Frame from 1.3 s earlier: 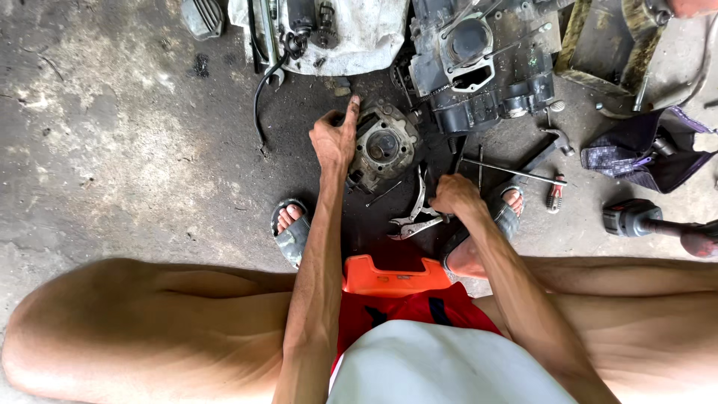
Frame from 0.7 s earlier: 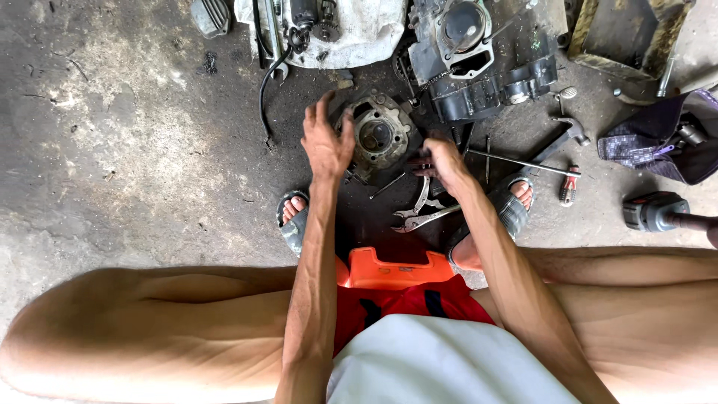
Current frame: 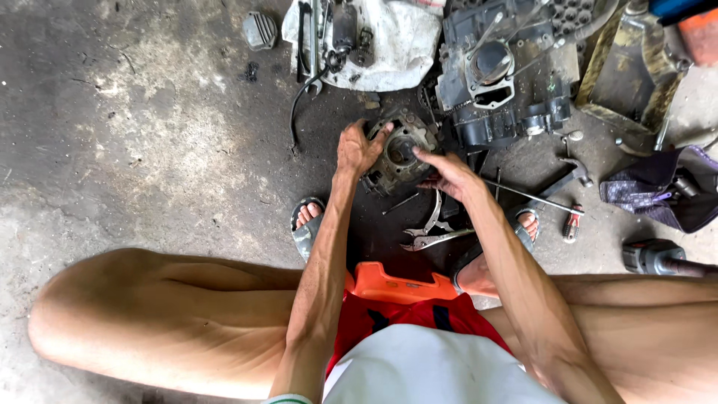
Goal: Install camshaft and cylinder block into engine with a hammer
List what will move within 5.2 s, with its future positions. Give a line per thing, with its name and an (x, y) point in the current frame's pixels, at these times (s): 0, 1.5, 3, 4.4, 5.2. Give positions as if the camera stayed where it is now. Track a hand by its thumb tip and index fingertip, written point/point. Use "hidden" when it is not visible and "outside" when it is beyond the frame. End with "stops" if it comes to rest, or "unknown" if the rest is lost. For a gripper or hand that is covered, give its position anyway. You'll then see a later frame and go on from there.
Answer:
metal cylinder head: (398, 154) (397, 144) (385, 146) (403, 137) (403, 137)
steel camshaft: (365, 45) (365, 45) (365, 45) hidden (417, 110)
toothed cam sprocket: (361, 58) (361, 58) (361, 58) hidden (426, 109)
left hand: (389, 126)/(372, 125) (361, 138)/(362, 128) (365, 136)/(363, 135) (367, 55)/(371, 42) (415, 102)/(411, 97)
right hand: (409, 148)/(426, 151) (402, 179)/(399, 159) (388, 194)/(387, 164) (444, 166)/(455, 148) (471, 124)/(459, 116)

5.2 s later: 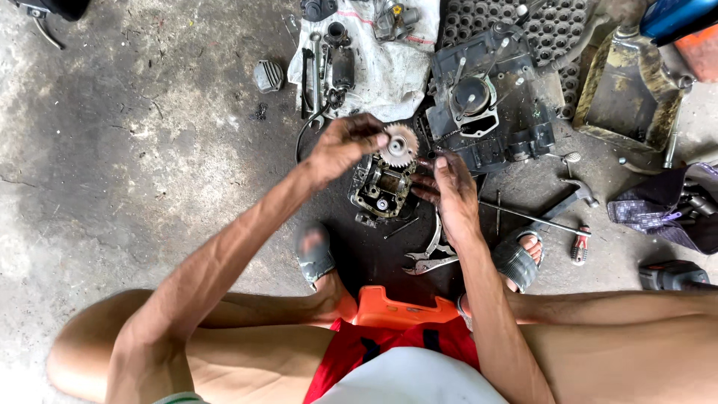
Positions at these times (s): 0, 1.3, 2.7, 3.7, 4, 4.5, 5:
steel camshaft: (393, 147) (404, 188) (404, 194) (422, 209) (412, 201) (361, 151) (332, 144)
toothed cam sprocket: (399, 146) (415, 186) (418, 197) (425, 210) (417, 204) (382, 148) (361, 140)
claw hammer with dark handle: (563, 204) (563, 204) (563, 204) (557, 211) (578, 216) (468, 177) (336, 155)
left hand: (390, 140)/(388, 135) (417, 211)/(409, 166) (422, 196)/(420, 200) (443, 216)/(436, 208) (429, 203)/(429, 206) (383, 156)/(382, 159) (346, 154)/(348, 154)
right hand: (442, 158)/(435, 150) (443, 181)/(428, 187) (444, 215)/(437, 228) (558, 195)/(594, 207) (649, 188)/(673, 202) (486, 170)/(482, 156) (356, 158)/(339, 142)

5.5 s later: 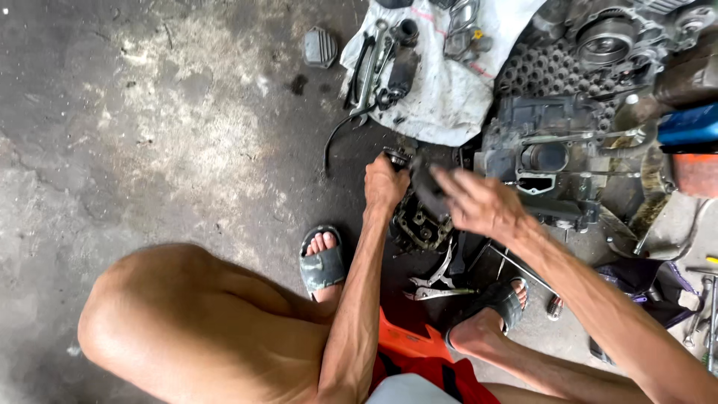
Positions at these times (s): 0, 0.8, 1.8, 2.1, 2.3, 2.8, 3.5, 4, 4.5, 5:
steel camshaft: (395, 158) (361, 178) (512, 247) (485, 215) (459, 211) (448, 219) stops
toothed cam sprocket: (407, 148) (386, 139) stops
claw hammer with dark handle: (438, 193) (557, 283) (546, 303) stops
left hand: (405, 172)/(399, 167) (386, 174)/(373, 174) (548, 264)/(536, 237) (507, 224)/(496, 200) (456, 188)/(448, 182) (443, 198)/(436, 187) (441, 200)/(435, 190) (431, 187)/(412, 205) (427, 183)/(411, 199) (412, 175)/(410, 180)
right hand: (451, 200)/(436, 173) (505, 266)/(501, 246) (481, 257)/(488, 240) (479, 237)/(477, 232) (459, 228)/(460, 206) (444, 232)/(455, 214) (455, 231)/(465, 215) stops

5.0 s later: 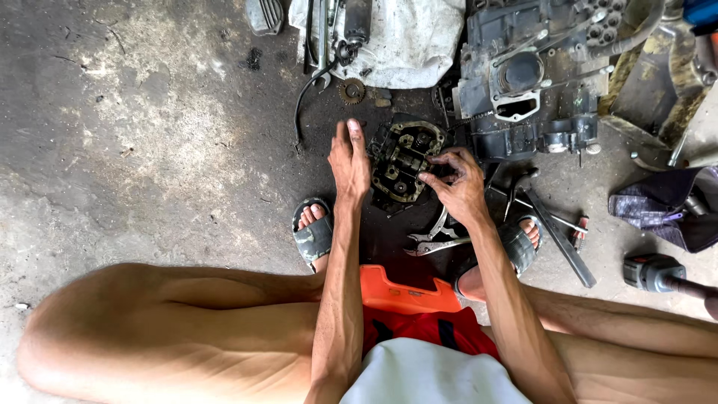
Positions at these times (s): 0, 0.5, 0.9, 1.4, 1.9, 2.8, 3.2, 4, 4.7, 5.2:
steel camshaft: (409, 162) (411, 161) (409, 158) (411, 153) (411, 150) (420, 157) (424, 173) hidden hidden hidden
dark finned cylinder head cover: hidden hidden hidden hidden outside outside outside (486, 360) (417, 262) (378, 210)
left hand: (356, 125)/(363, 130) (377, 131)/(374, 126) (384, 144)/(389, 140) (349, 73)/(349, 105) outside outside (384, 11)/outside (429, 275)/(475, 256) (408, 184)/(406, 179) (395, 168)/(396, 164)
right hand: (422, 173)/(431, 160) (420, 172)/(430, 159) (420, 172)/(429, 158) (416, 169)/(425, 151) (412, 165)/(417, 150) (416, 168)/(427, 155) (452, 158)/(461, 150) (465, 257)/(468, 201) (460, 185)/(443, 187) (419, 173)/(424, 170)

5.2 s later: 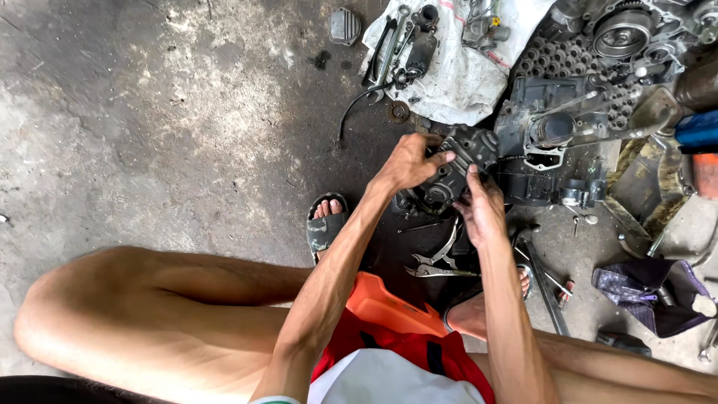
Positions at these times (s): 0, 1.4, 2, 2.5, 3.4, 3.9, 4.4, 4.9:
dark finned cylinder head cover: (454, 166) (449, 174) (450, 179) (458, 177) (451, 179) stops
left hand: (452, 157)/(449, 157) (439, 160)/(439, 163) (457, 166)/(439, 158) (458, 187)/(444, 182) (447, 183)/(425, 186) (451, 180)/(427, 185) (445, 183)/(416, 175) (445, 185)/(413, 177)
right hand: (471, 167)/(468, 173) (479, 172)/(465, 173) (475, 177)/(470, 170) (488, 174)/(479, 165) (485, 168)/(469, 170) (481, 157)/(476, 174) (486, 163)/(496, 178) (484, 162)/(491, 174)

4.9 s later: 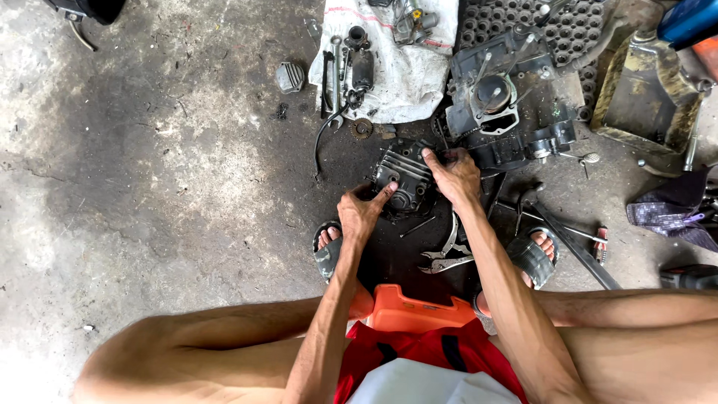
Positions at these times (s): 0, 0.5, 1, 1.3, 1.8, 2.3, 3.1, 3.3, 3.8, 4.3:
dark finned cylinder head cover: (404, 176) (398, 177) (387, 178) (385, 180) (397, 176) stops
left hand: (397, 185)/(373, 187) (412, 210)/(372, 187) (404, 217)/(369, 187) (407, 217)/(368, 189) (416, 215)/(367, 185) stops
right hand: (431, 149)/(447, 157) (386, 186)/(404, 140) (391, 215)/(384, 144) (390, 213)/(382, 143) (418, 146)/(424, 139) (402, 172)/(416, 137) stops

